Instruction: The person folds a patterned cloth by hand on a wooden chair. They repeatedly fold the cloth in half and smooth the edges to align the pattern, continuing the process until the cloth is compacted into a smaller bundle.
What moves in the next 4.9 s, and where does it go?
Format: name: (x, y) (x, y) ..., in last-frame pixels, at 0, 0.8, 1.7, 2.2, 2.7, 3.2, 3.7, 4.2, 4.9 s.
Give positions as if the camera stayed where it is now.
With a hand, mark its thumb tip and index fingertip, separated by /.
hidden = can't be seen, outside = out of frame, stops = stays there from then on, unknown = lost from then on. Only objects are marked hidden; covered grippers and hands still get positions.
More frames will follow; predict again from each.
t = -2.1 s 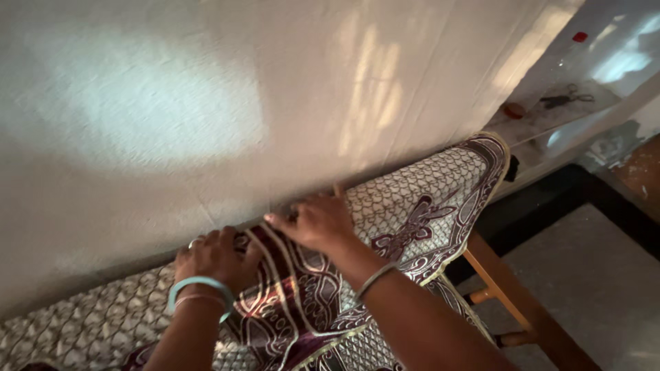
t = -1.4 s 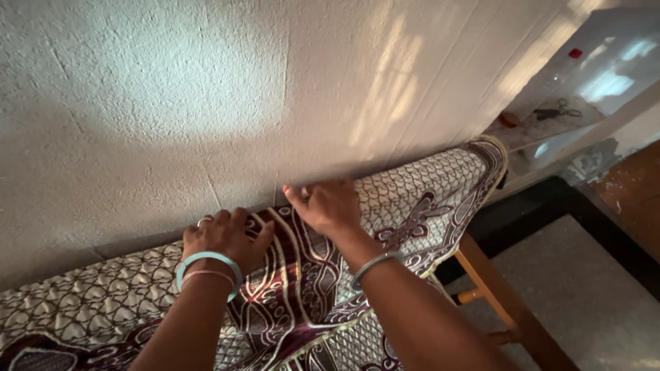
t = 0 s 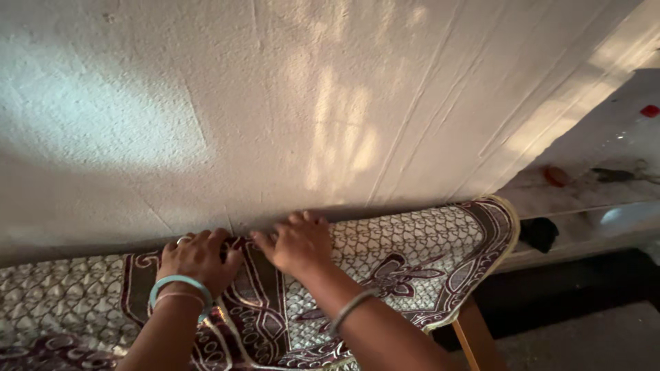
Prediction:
maroon and cream patterned cloth: (232, 314) (245, 311) (243, 316) (246, 316) (238, 315) (231, 312) (234, 303) (232, 307) (219, 313)
left hand: (235, 253)/(221, 239) (272, 239)/(263, 236) (275, 249)/(262, 238) (278, 249)/(262, 239) (281, 246)/(263, 240) (281, 240)/(270, 230) (241, 239)/(221, 241) (229, 250)/(207, 248) (206, 271)/(181, 244)
right hand: (251, 237)/(278, 227) (280, 237)/(297, 224) (299, 236)/(322, 220) (296, 235)/(312, 220) (279, 233)/(311, 244) (286, 231)/(293, 233) (279, 234)/(292, 234) (290, 237)/(300, 237) (290, 235)/(300, 236)

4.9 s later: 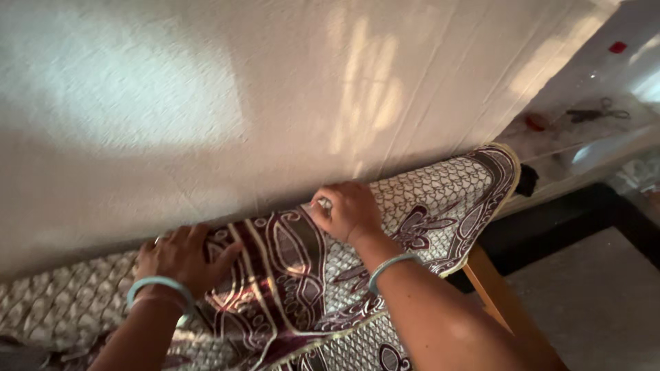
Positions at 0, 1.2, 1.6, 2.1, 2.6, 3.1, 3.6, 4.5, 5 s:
maroon and cream patterned cloth: (258, 283) (269, 287) (268, 286) (262, 290) (265, 289) (271, 282) (274, 280) (254, 281) (260, 276)
left hand: (239, 246)/(206, 226) (202, 245)/(182, 249) (192, 246)/(174, 251) (182, 240)/(166, 248) (182, 251)/(156, 254) (167, 247)/(142, 258) (164, 245)/(141, 254) (147, 253)/(138, 252) (159, 248)/(142, 258)
right hand: (313, 201)/(321, 202) (222, 233)/(230, 228) (220, 235)/(227, 228) (221, 231)/(226, 226) (223, 232)/(228, 228) (229, 228)/(237, 228) (232, 230)/(241, 227) (168, 246)/(183, 235) (171, 249)/(185, 238)

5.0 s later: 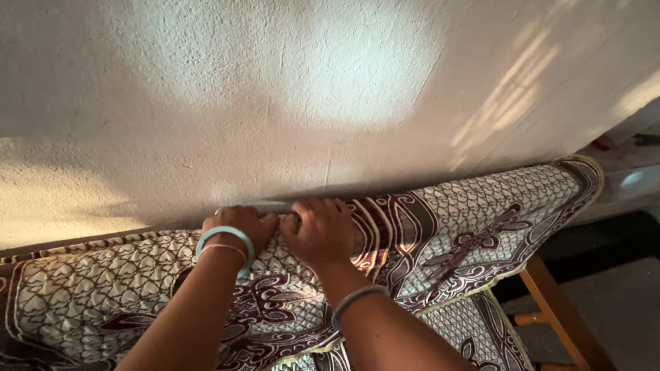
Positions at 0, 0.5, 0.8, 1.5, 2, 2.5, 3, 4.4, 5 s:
maroon and cream patterned cloth: (361, 253) (360, 254) (355, 258) (360, 256) (354, 259) (343, 262) (340, 262) (355, 255) (320, 268)
left hand: (275, 216)/(252, 224) (244, 224)/(215, 224) (231, 223)/(221, 224) (223, 223)/(217, 234) (174, 233)/(176, 228) (174, 235)/(177, 236) (176, 240)/(182, 235) (120, 253)/(117, 237) (110, 256)/(118, 242)
right hand: (291, 217)/(297, 210) (285, 214)/(292, 208) (244, 216)/(252, 207) (234, 220)/(244, 210) (187, 231)/(201, 222) (185, 230)/(197, 227) (188, 234)/(201, 227) (127, 225)/(153, 231) (105, 241)/(127, 236)

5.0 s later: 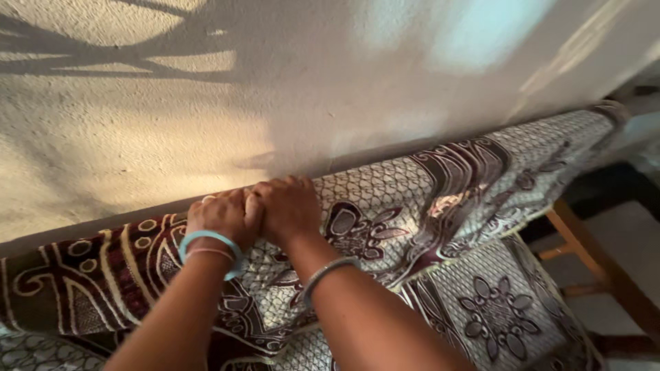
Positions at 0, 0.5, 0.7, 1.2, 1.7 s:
maroon and cream patterned cloth: (438, 206) (446, 209) (449, 209) (452, 208) (453, 205)
left hand: (254, 211)/(248, 203) (229, 208)/(217, 217) (223, 212)/(217, 218) (211, 207)/(212, 219) (212, 222)/(202, 226)
right hand: (252, 197)/(260, 196) (250, 202)/(268, 206) (233, 214)/(249, 214) (219, 208)/(226, 212) (222, 213)/(236, 215)

